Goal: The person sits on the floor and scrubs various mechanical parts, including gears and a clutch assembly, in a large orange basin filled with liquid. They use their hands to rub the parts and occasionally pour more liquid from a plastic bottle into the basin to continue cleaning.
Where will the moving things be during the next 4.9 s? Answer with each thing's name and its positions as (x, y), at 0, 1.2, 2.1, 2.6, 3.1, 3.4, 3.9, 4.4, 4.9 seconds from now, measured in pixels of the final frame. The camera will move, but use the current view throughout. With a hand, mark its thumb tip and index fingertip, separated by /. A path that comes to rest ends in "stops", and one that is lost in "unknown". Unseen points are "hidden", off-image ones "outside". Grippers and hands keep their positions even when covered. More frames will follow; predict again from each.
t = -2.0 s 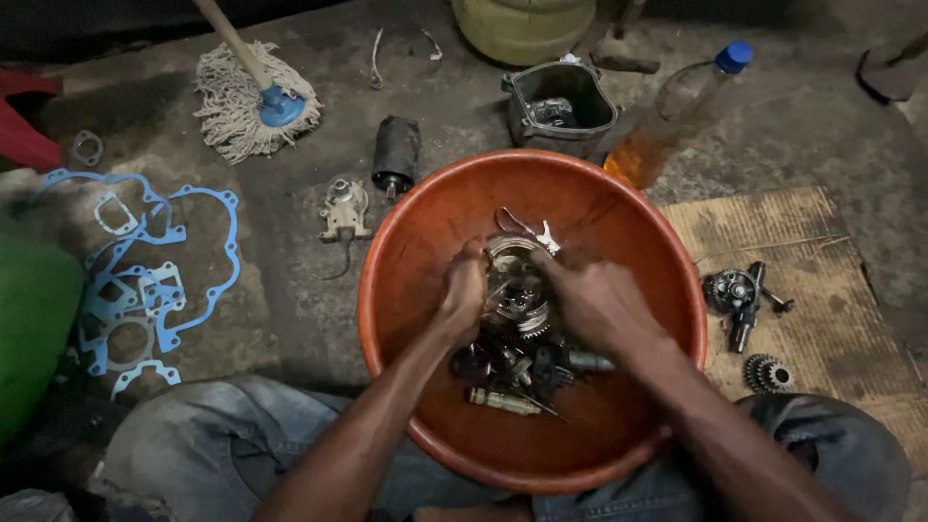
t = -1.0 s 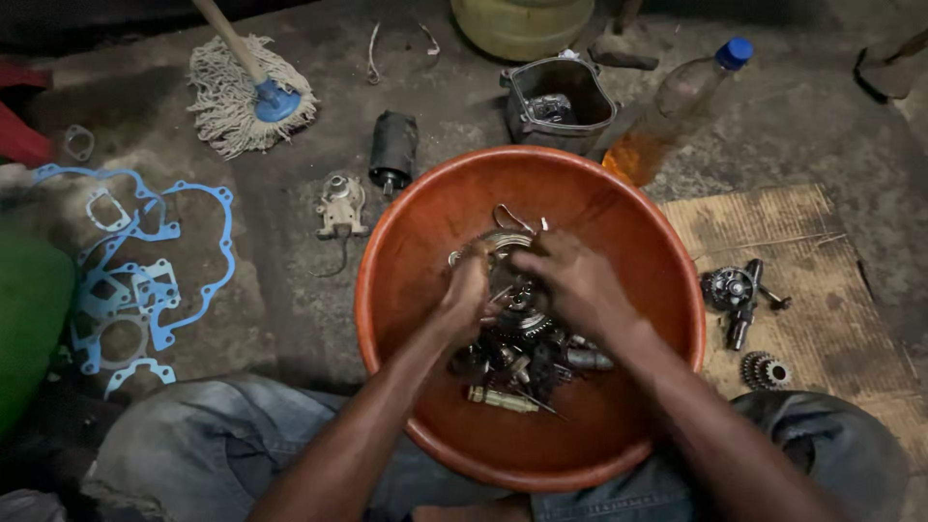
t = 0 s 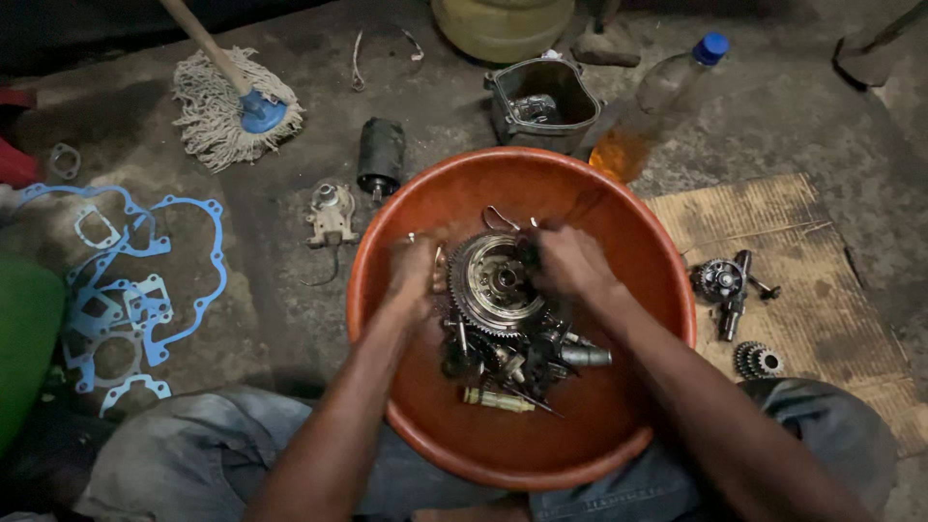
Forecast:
bunch of metal bolts: (438, 264) (466, 272) (445, 264) (459, 274) (439, 259) (441, 257) (442, 259) (462, 273) (461, 262)
left hand: (446, 234)/(449, 243) (459, 235)/(484, 243) (430, 227)/(458, 239) (452, 230)/(475, 235) (423, 225)/(447, 229) (424, 223)/(447, 229) (428, 222)/(450, 231) (456, 229)/(472, 244) (452, 224)/(477, 228)
right hand: (536, 277)/(536, 252) (547, 237)/(541, 223) (548, 265)/(550, 266) (477, 250)/(466, 237) (482, 241)/(480, 256) (477, 246)/(476, 256) (502, 245)/(494, 254) (480, 256)/(469, 256) (575, 315)/(580, 306)

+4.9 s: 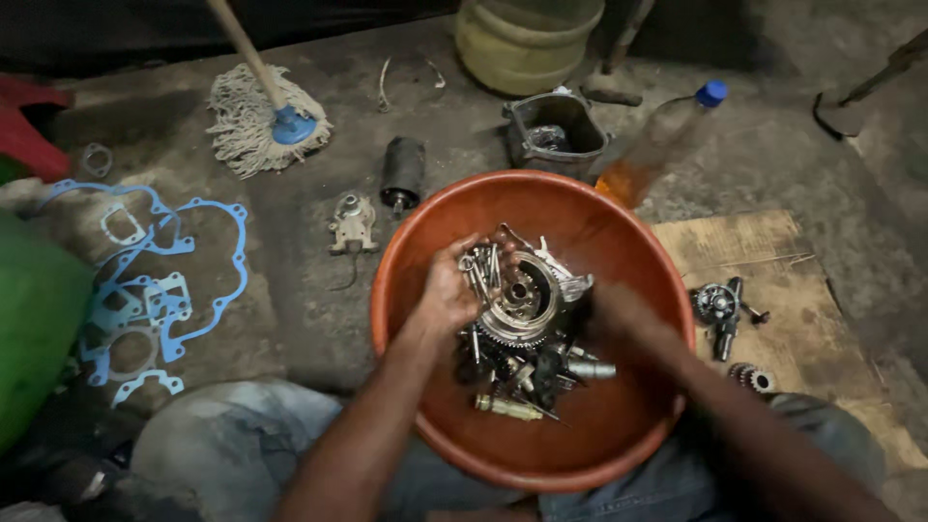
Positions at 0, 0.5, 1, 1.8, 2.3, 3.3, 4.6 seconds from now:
large orange basin: (532, 329) (532, 329) (532, 329) (532, 329) (534, 326) (533, 346) (540, 347)
round toothed metal flywheel: (518, 297) (518, 297) (505, 340) (520, 334) stops
bunch of metal bolts: (481, 270) (464, 259) (457, 260) (459, 253) (464, 252) (471, 256) (475, 269)
left hand: (475, 234)/(499, 238) (451, 224)/(477, 230) (445, 218)/(469, 226) (446, 209)/(463, 218) (450, 208)/(473, 219) (458, 208)/(480, 217) (472, 227)/(487, 241)
right hand: (584, 329)/(589, 321) (565, 268)/(560, 258) (539, 340)/(534, 331) (553, 290)/(557, 254) (571, 197)/(563, 178) (548, 240)/(555, 217) (575, 281)/(565, 267)

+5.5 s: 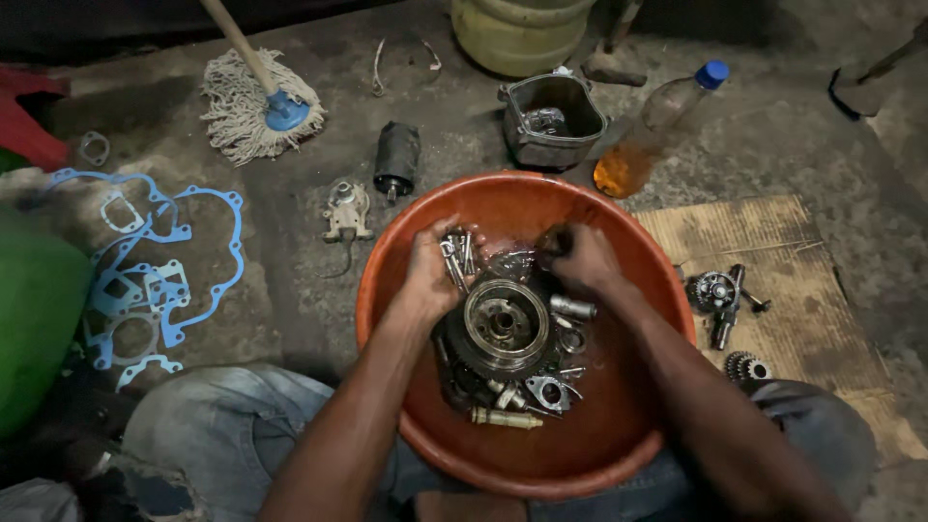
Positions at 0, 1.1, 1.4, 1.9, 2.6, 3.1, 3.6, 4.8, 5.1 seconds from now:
bunch of metal bolts: (458, 257) (477, 260) (479, 268) (463, 251) (453, 260) (481, 271) (453, 251) (492, 261) hidden
left hand: (454, 216)/(470, 228) (462, 217)/(492, 228) (471, 223)/(494, 223) (455, 214)/(464, 225) (449, 219)/(461, 233) (488, 222)/(497, 234) (449, 217)/(457, 239) (513, 253)/(508, 241) (509, 290)/(500, 283)
right hand: (547, 261)/(546, 241) (529, 253)/(521, 237) (483, 232)/(472, 225) (551, 254)/(546, 250) (559, 276)/(555, 278) (492, 254)/(465, 246) (515, 307)/(528, 285) (541, 309)/(540, 299) (562, 270)/(572, 272)

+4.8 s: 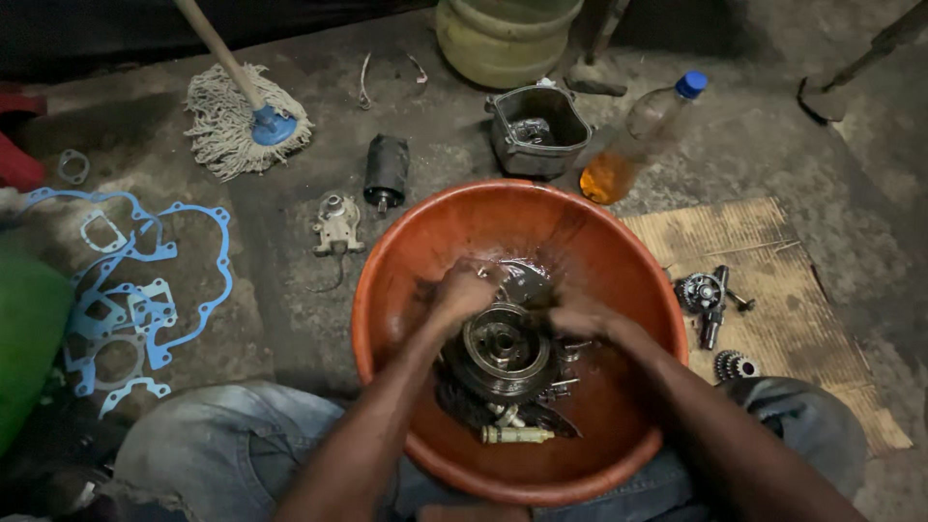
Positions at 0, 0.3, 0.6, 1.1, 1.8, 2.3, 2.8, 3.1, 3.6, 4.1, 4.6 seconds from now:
bunch of metal bolts: (486, 274) hidden hidden hidden hidden (472, 289) (464, 268) (468, 275) (474, 285) (455, 258) hidden
left hand: (506, 266)/(501, 254) (503, 302)/(494, 296) (510, 305)/(500, 316) (498, 306)/(507, 306) (492, 313)/(494, 313) (493, 265)/(501, 271) (459, 238)/(468, 251) (503, 285)/(500, 299) (464, 252)/(487, 254) (470, 247)/(481, 265) (508, 300)/(509, 287)
right hand: (536, 320)/(533, 310) (554, 280)/(563, 282) (491, 249)/(475, 259) (508, 290)/(512, 270) (503, 257)/(509, 270) (503, 239)/(494, 250) (529, 235)/(527, 231) (507, 260)/(513, 271) (510, 240)/(500, 259) (544, 261)/(556, 269) (533, 263)/(542, 268)

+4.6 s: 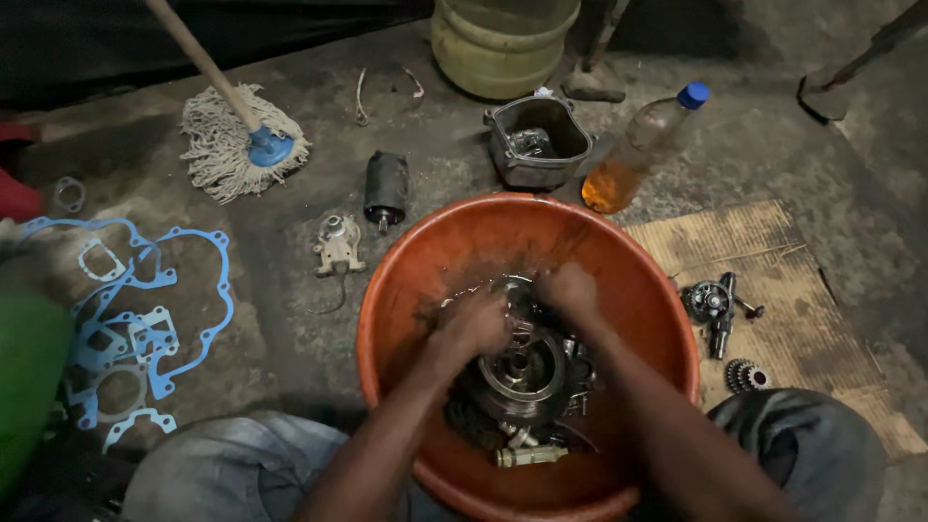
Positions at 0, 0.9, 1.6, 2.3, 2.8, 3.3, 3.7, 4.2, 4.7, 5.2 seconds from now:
bunch of metal bolts: hidden hidden hidden hidden hidden hidden hidden (488, 261) (480, 269) (473, 276)
left hand: (509, 319)/(508, 305) (480, 266)/(507, 261) (491, 276)/(514, 276) (471, 226)/(485, 207) (475, 259)/(498, 260) (464, 246)/(485, 239) (475, 243)/(492, 240) (475, 244)/(497, 243) (485, 249)/(497, 258) (469, 261)/(497, 253)
right hand: (532, 279)/(541, 283) (490, 272)/(489, 274) (512, 260)/(489, 269) (503, 252)/(478, 268) (484, 267)/(475, 271) (490, 248)/(474, 253) (507, 238)/(477, 235) (491, 245)/(478, 257) (485, 266)/(477, 273) (477, 243)/(481, 235)

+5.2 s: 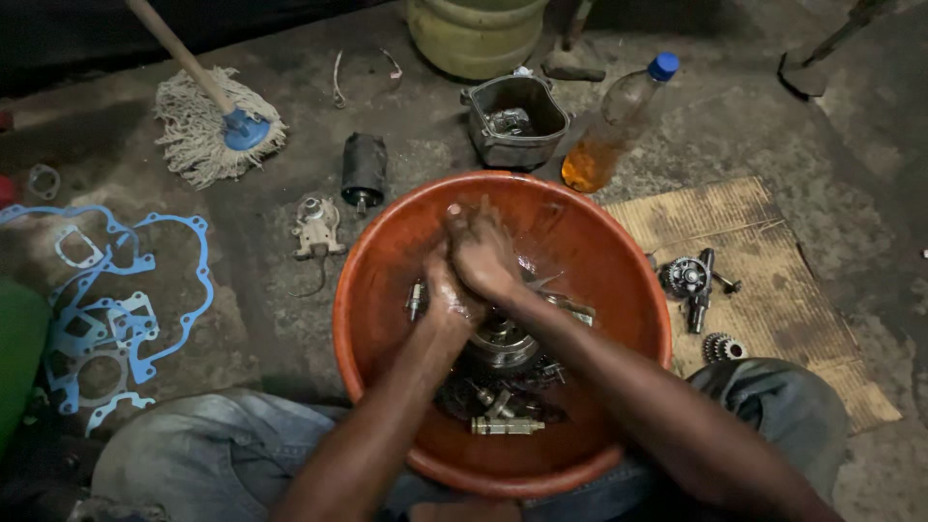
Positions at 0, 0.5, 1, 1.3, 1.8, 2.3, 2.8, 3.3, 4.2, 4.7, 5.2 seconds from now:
bunch of metal bolts: (456, 250) (448, 258) (441, 262) (447, 267) (445, 263) (410, 246) stops
left hand: (452, 236)/(479, 227) (432, 226)/(454, 218) (425, 233)/(447, 228) (434, 236)/(458, 235) (434, 229)/(446, 235) (397, 217)/(410, 218) (393, 213)/(404, 217) (399, 216)/(413, 220) (393, 221)/(403, 221) (394, 218)/(410, 218) (392, 214)/(402, 215)
right hand: (459, 216)/(464, 210) (558, 280)/(563, 275) (563, 340)/(565, 287) (558, 290)/(564, 280) (510, 290)/(520, 275) (502, 289)/(509, 288) (508, 273)/(512, 277) (507, 280)/(510, 284) (449, 266)/(455, 258) (457, 224)/(459, 223) (449, 290)/(465, 280)

